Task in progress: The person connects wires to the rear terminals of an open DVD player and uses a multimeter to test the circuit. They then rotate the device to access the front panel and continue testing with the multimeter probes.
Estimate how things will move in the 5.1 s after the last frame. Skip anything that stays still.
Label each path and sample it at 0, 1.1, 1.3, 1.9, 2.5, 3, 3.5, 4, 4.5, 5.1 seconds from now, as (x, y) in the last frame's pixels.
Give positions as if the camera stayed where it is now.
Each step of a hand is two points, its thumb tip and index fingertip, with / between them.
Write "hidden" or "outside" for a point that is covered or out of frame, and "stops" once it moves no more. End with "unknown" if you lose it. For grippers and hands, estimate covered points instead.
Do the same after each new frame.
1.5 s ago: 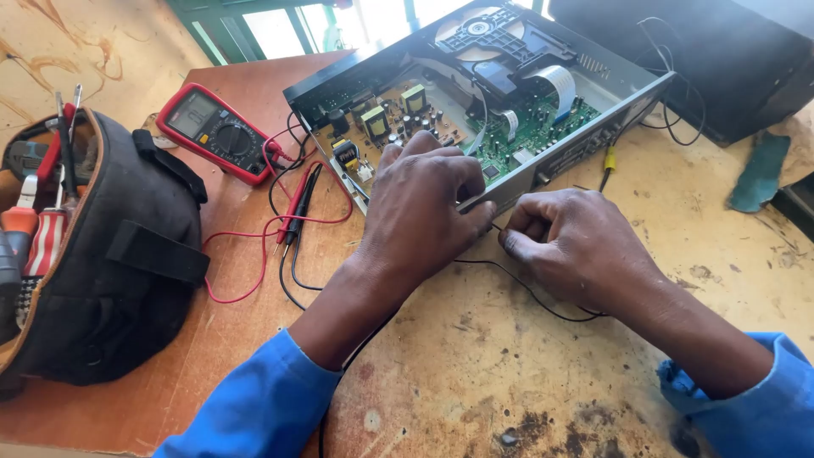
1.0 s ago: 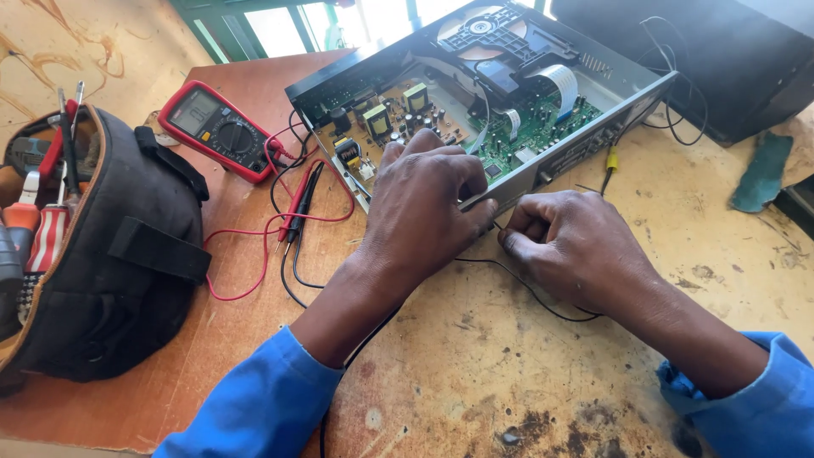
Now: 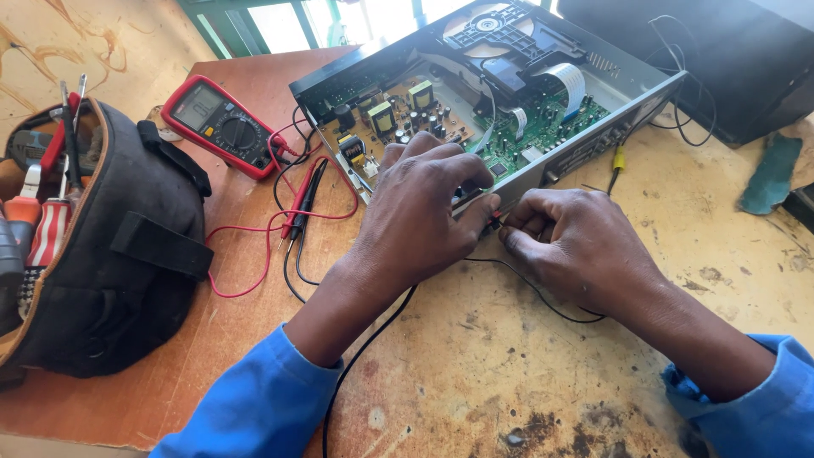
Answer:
left hand: (497, 201)/(487, 194) (502, 215)/(489, 197) (500, 219)/(486, 197) (498, 218)/(485, 199) (496, 216)/(486, 201) (494, 216)/(487, 203) (492, 215)/(486, 206) (494, 192)/(492, 176) (494, 197)/(471, 204) (477, 193)/(456, 195)
right hand: (507, 235)/(510, 246) (508, 239)/(513, 246) (507, 239)/(515, 244) (503, 239)/(510, 244) (506, 237)/(515, 246) (506, 237)/(517, 246) (505, 236)/(520, 247) (507, 223)/(509, 231) (497, 214)/(492, 220) (490, 234)/(502, 241)

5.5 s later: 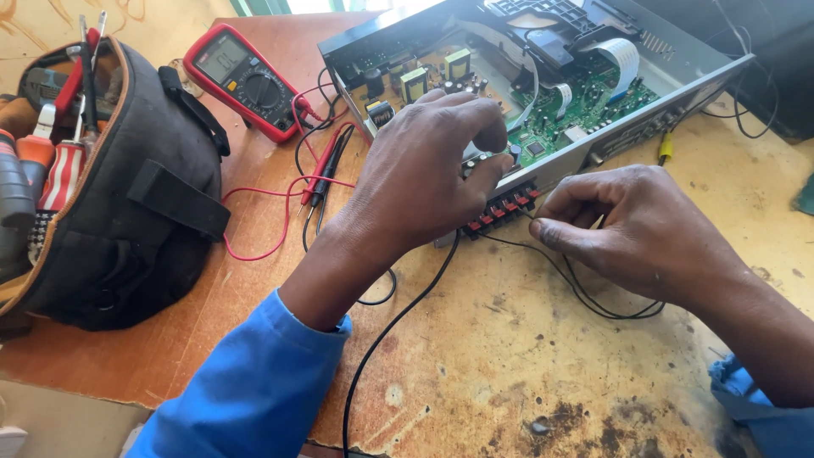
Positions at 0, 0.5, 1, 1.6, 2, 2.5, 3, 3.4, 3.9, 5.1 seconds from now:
thin black speaker wire: (605, 313) (609, 314) (603, 313) (596, 311) (596, 313) (595, 313) (593, 308) (591, 311) (595, 313) (583, 321)
left hand: (505, 161)/(490, 153) (510, 204)/(501, 184) (509, 196)/(510, 180) (519, 200)/(509, 183) (512, 207)/(508, 184) (516, 206)/(505, 183) (533, 186)/(510, 191) (528, 181)/(502, 183) (522, 170)/(493, 175) (496, 206)/(487, 189)
right hand: (529, 230)/(535, 244) (537, 233)/(541, 254) (529, 233)/(532, 251) (522, 227)/(535, 250) (523, 228)/(528, 247) (525, 233)/(537, 257) (520, 217)/(526, 220) (523, 209)/(525, 206) (526, 212)/(535, 216) (519, 244)/(535, 257)

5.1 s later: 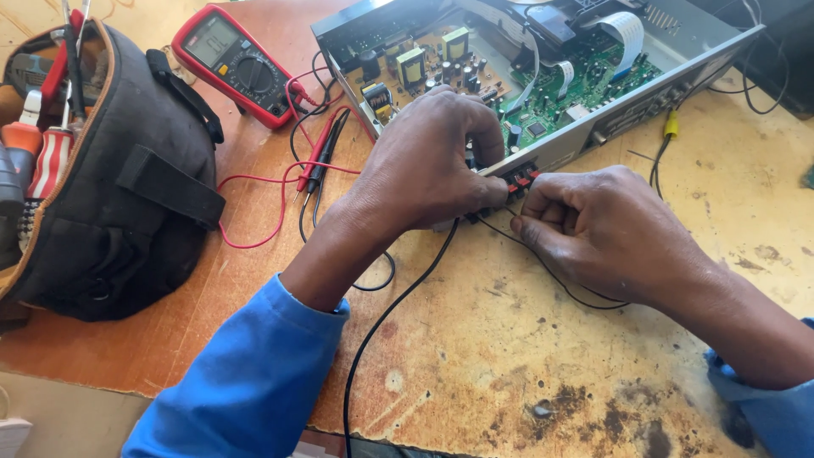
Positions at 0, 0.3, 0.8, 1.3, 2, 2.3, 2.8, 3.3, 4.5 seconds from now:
thin black speaker wire: (588, 304) (586, 304) (583, 302) (575, 305) stops
left hand: (498, 187)/(488, 170) (499, 186)/(491, 168) (500, 192)/(493, 167) (498, 189)/(493, 169) (505, 183)/(488, 166) (496, 152)/(493, 135) (492, 132)/(508, 133) (476, 154)/(487, 155) (466, 143)/(475, 144)
right hand: (521, 226)/(538, 240) (521, 224)/(530, 233) (514, 218)/(537, 238) (503, 221)/(512, 230) (504, 227)/(527, 237) (498, 226)/(508, 230) (508, 220)/(505, 220) (506, 223)/(515, 233) (505, 225)/(519, 238)

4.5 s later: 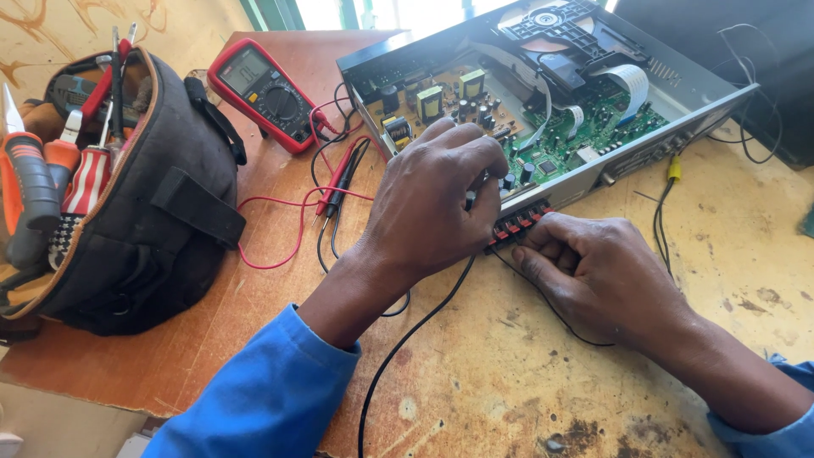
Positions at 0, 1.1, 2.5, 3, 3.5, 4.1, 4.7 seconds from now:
left hand: (485, 181)/(493, 183) (484, 177)/(492, 181) (490, 187)/(502, 188) (500, 195)/(504, 193) (520, 234)/(507, 206) (437, 19)/(438, 2) (445, 12)/(436, 30)
right hand: (516, 258)/(529, 271) (516, 259)/(531, 271) (518, 256)/(524, 264) (522, 254)/(519, 255) (524, 253)/(528, 265) (517, 267)/(518, 265) (517, 265)/(514, 265)

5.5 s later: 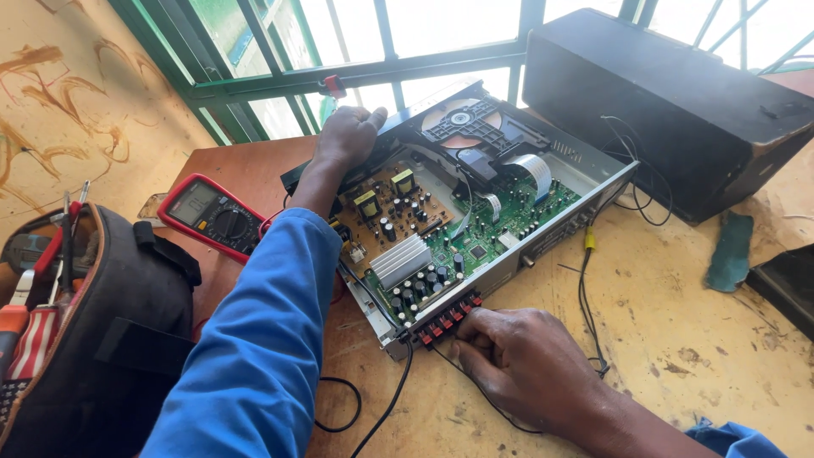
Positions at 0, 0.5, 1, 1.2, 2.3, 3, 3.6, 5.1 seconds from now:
thin black speaker wire: (514, 425) (512, 424) (517, 420) (521, 419) (527, 416) (522, 422) (520, 430) (518, 421)
left hand: (383, 106)/(362, 137) (404, 94)/(388, 139) (395, 95)/(366, 138) (388, 102)/(371, 125) (453, 326)/(440, 304) (447, 324)/(419, 326) (442, 326)/(422, 331) (438, 331)/(422, 323)
right hand: (456, 351)/(460, 350) (456, 352)/(459, 350) (463, 347)/(466, 351) (465, 345)/(469, 349) (465, 340)/(467, 339) (461, 331)/(463, 329) (455, 332)/(454, 325) (461, 356)/(475, 369)

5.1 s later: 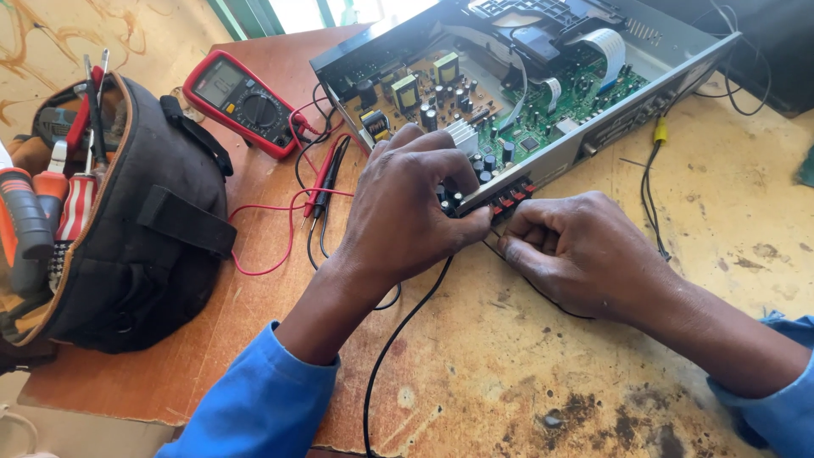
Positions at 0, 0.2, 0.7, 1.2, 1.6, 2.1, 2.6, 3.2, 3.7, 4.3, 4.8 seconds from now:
left hand: (488, 213)/(471, 203) (486, 211)/(468, 204) (486, 211)/(467, 204) (488, 213)/(465, 206) (489, 218)/(464, 205) (491, 238)/(462, 202) (486, 243)/(466, 192) (474, 250)/(467, 185) (473, 247)/(464, 190) (476, 244)/(464, 191) (472, 238)/(463, 191)
right hand: (506, 247)/(520, 261) (500, 242)/(520, 258) (499, 245)/(522, 263) (498, 238)/(526, 260) (495, 237)/(525, 260) (493, 241)/(510, 261) (497, 244)/(516, 259) (498, 248)/(530, 262) (500, 253)/(522, 266) (488, 245)/(511, 263) (492, 244)/(506, 261)

